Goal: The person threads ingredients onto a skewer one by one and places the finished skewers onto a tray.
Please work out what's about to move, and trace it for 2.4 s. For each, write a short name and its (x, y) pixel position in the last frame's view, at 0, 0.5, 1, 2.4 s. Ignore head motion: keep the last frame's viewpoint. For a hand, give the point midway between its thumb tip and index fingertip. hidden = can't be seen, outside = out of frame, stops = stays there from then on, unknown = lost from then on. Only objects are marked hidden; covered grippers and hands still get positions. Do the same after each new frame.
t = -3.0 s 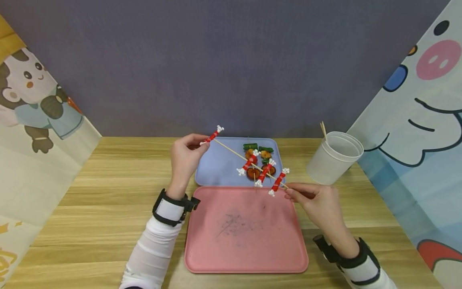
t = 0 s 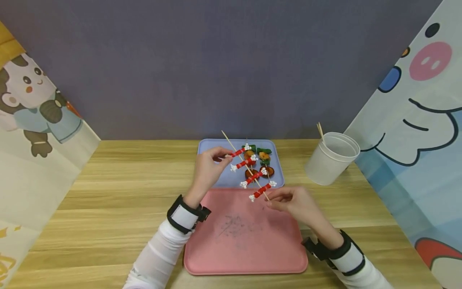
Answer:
wooden skewer with red-and-white pieces: (248, 167) (246, 160) (241, 159) (231, 164)
red-and-white toy food piece: (240, 152) (241, 144) (237, 144) (230, 152)
left hand: (234, 155) (206, 154) (187, 165) (182, 168)
right hand: (268, 204) (259, 194) (248, 185) (235, 189)

